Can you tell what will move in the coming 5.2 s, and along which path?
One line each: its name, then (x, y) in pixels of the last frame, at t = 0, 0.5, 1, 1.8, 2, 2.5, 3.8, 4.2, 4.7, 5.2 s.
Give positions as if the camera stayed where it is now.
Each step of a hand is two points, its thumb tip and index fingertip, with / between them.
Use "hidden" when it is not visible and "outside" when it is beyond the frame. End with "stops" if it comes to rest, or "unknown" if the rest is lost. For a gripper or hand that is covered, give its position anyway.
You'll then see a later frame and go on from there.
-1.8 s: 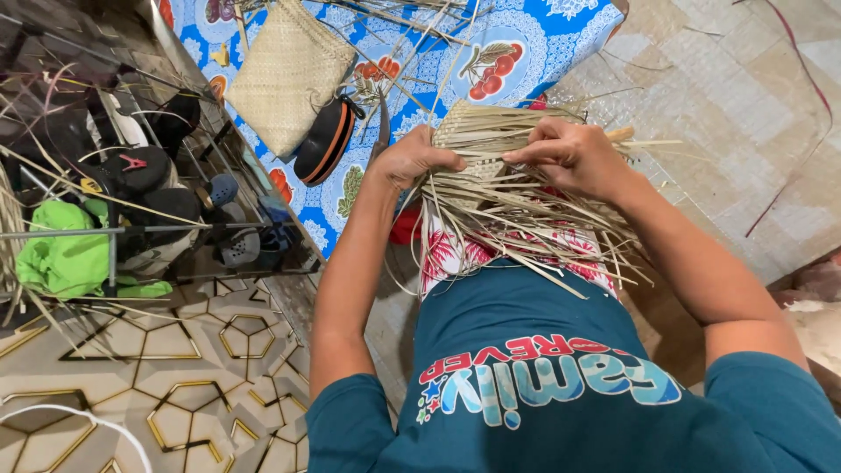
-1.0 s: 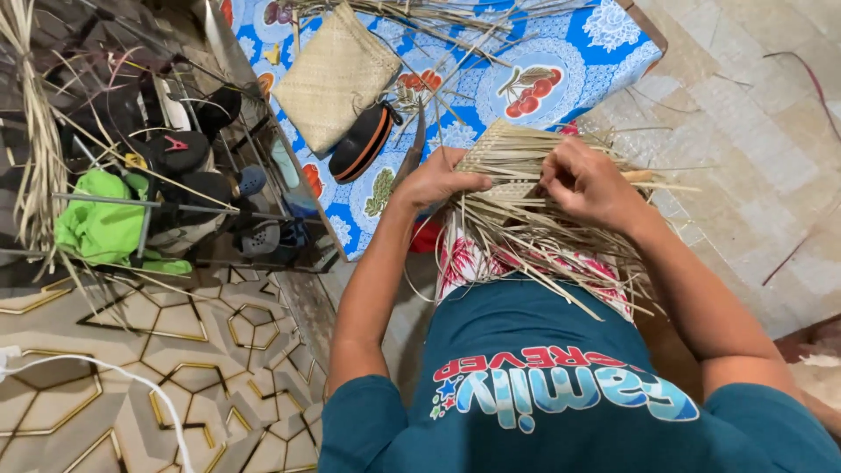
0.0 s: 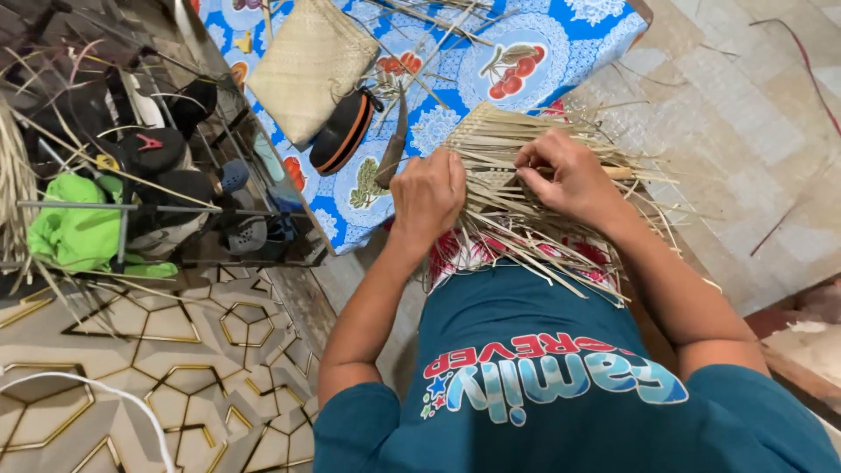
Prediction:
unfinished woven straw pouch with loose strands: (502, 171) (503, 176) (502, 174) (501, 174) (503, 174) (510, 171) (513, 174) (507, 172) (486, 170) (470, 172)
wooden-handled weaving tool: (614, 172) (611, 175) (612, 174) (615, 173) (618, 175) hidden (638, 168) (635, 160) (684, 141) (728, 124)
left hand: (459, 157)/(445, 176) (447, 173)/(449, 185) (470, 176)/(470, 171) (478, 169)/(477, 165) (483, 168)/(483, 146) (493, 165)/(485, 164) (484, 172)/(472, 151) (463, 152)/(458, 148) (430, 160)/(428, 153) (418, 166)/(416, 160)
right hand: (521, 175)/(521, 166) (520, 176)/(521, 165) (520, 175)/(521, 165) (519, 174)/(523, 165) (516, 175)/(528, 165) (524, 175)/(540, 167) (541, 175)/(535, 170) (546, 177)/(536, 170) (592, 170)/(583, 148) (707, 128)/(716, 121)

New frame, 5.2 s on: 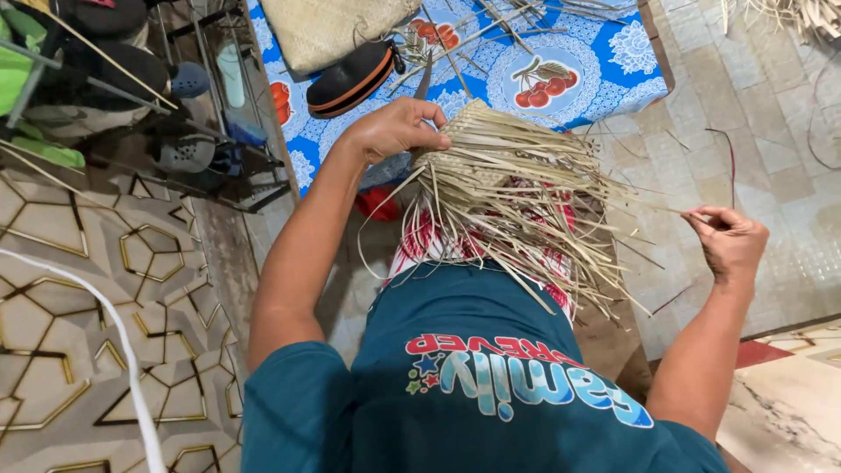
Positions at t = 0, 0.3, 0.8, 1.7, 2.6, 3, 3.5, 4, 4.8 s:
unfinished woven straw pouch with loose strands: (493, 171) (492, 172) (505, 169) (517, 178) (529, 178) (529, 175) stops
wooden-handled weaving tool: (703, 215) (765, 253) (726, 239) (637, 207) (758, 243) (726, 249) (654, 210) (654, 204) (645, 194)
left hand: (446, 145)/(445, 138) (443, 147)/(442, 142) (473, 129)/(471, 136) (475, 141)/(475, 149) (511, 154)/(510, 149) (510, 145)/(504, 147) (512, 143)/(501, 144) stops
right hand: (686, 213)/(695, 210) (749, 232)/(755, 236) (571, 187)/(568, 175) (567, 178)/(569, 177) (578, 237)/(652, 166) (631, 199)/(630, 172) (562, 181)/(552, 168) (561, 183)/(545, 168) (554, 173)/(540, 160)

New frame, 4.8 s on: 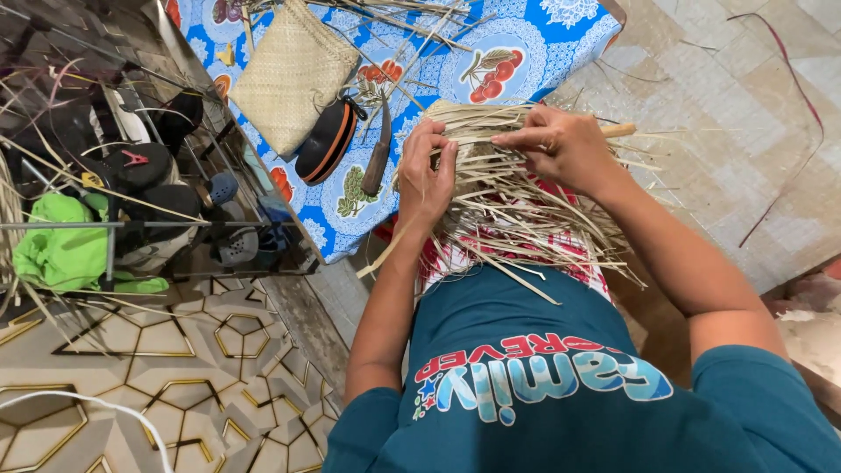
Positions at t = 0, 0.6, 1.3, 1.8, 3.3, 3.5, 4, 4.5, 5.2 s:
unfinished woven straw pouch with loose strands: (486, 160) (484, 162) (486, 168) (469, 168) stops
wooden-handled weaving tool: (614, 130) (622, 109) (596, 132) (595, 144) (583, 148) (581, 148) (580, 146) hidden hidden
left hand: (459, 142)/(449, 148) (465, 144)/(456, 150) (455, 157)/(457, 157) (290, 127)/(293, 95) (435, 172)/(436, 170) (437, 172)/(437, 169) (438, 173)/(439, 169) (447, 171)/(446, 168) (456, 171)/(447, 172)
right hand: (517, 148)/(497, 143) (525, 139)/(507, 145) (501, 156)/(502, 157) (496, 163)/(502, 158) (484, 167)/(487, 161) stops

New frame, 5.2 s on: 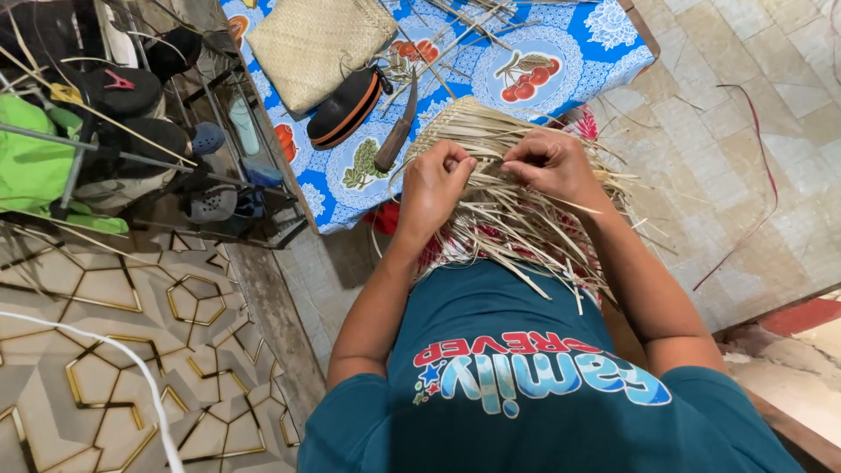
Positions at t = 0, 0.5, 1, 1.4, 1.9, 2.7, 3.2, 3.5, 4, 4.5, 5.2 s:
unfinished woven straw pouch with loose strands: (486, 164) (473, 169) (467, 171) (452, 174) (448, 174) (483, 159) (490, 163) (503, 154) (512, 155) (511, 156) (500, 153)
wooden-handled weaving tool: hidden hidden (606, 155) (654, 152) (718, 182) (532, 198) (550, 199) (556, 196) (557, 204) (582, 208) (590, 183)
left hand: (477, 167)/(467, 167) (437, 130)/(425, 114) (416, 149)/(422, 135) (409, 158)/(413, 131) (407, 131)/(411, 99) (427, 138)/(413, 104) (441, 139)/(427, 104) (453, 146)/(443, 116) (487, 177)/(464, 175) (473, 154)/(467, 154) (484, 167)/(456, 99)
right hand: (501, 171)/(505, 164) (513, 172)/(491, 159) (603, 163)/(586, 148) (661, 162)/(645, 147) (765, 110)/(762, 116) (514, 140)/(517, 146) (545, 135)/(553, 147) (565, 134)/(569, 149) (566, 131)/(568, 154) (597, 141)/(599, 154) (509, 163)/(508, 146)

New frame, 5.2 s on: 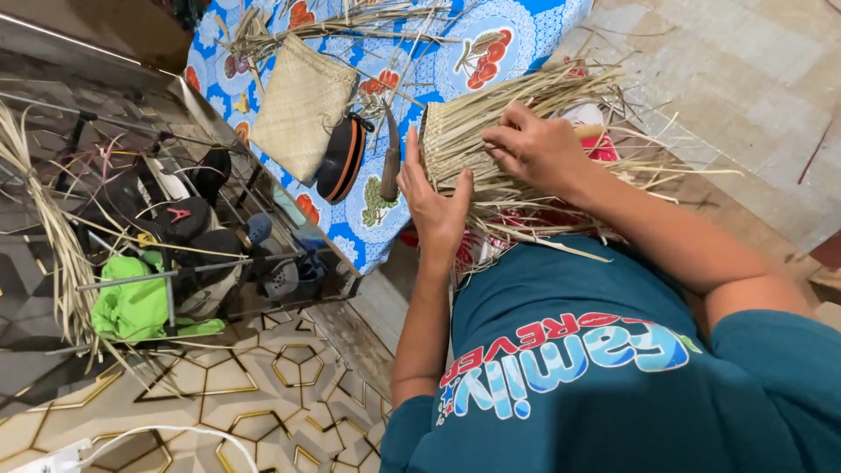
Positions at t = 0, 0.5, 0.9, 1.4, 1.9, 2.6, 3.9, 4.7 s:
wooden-handled weaving tool: (586, 131) (608, 146) (547, 226) (627, 155) (607, 107) (607, 97) (582, 86) (593, 114)
left hand: (467, 169)/(409, 127) (473, 163)/(398, 133) (468, 156)/(405, 129) (447, 167)/(426, 137) (443, 163)/(438, 150) (440, 164)/(436, 157) stops
right hand: (496, 150)/(487, 136) (509, 161)/(510, 146) (465, 276)/(460, 269) (514, 157)/(494, 149) (509, 149)/(486, 148) (510, 144)/(493, 143) (502, 148)/(483, 147) (494, 155)/(484, 150)

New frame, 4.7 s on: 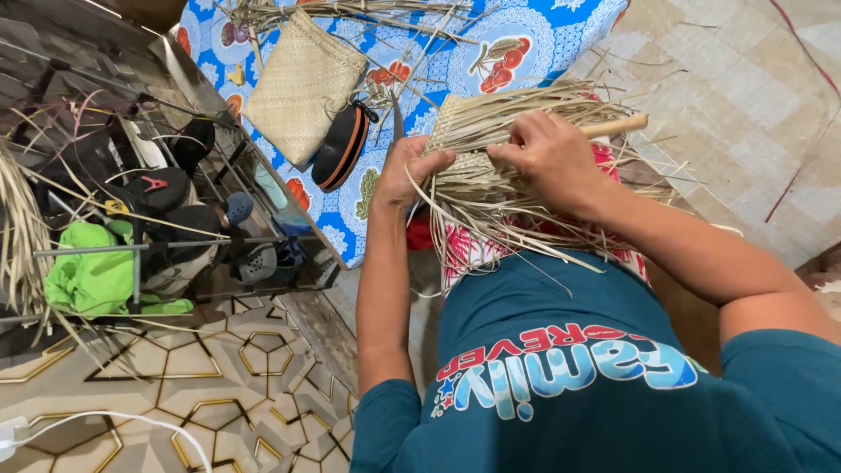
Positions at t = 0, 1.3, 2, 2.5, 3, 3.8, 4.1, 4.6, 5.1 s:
unfinished woven straw pouch with loose strands: (484, 151) (487, 156) (487, 154) (480, 154) (468, 162) (486, 169) stops
wooden-handled weaving tool: (611, 127) (607, 112) (591, 117) (590, 126) (582, 137) hidden hidden hidden hidden
left hand: (452, 158)/(448, 157) (454, 161)/(453, 160) (456, 152)/(454, 156) (311, 135)/(324, 110) (325, 105)/(314, 79) (448, 161)/(445, 154) (440, 159)/(443, 155) (453, 162)/(447, 161) (452, 162)/(447, 162)
right hand: (508, 156)/(499, 150) (516, 146)/(491, 155) (493, 154)/(497, 149) (493, 153)/(498, 142) (486, 161)/(489, 153) (492, 162)/(491, 152) (496, 160)/(498, 153) stops

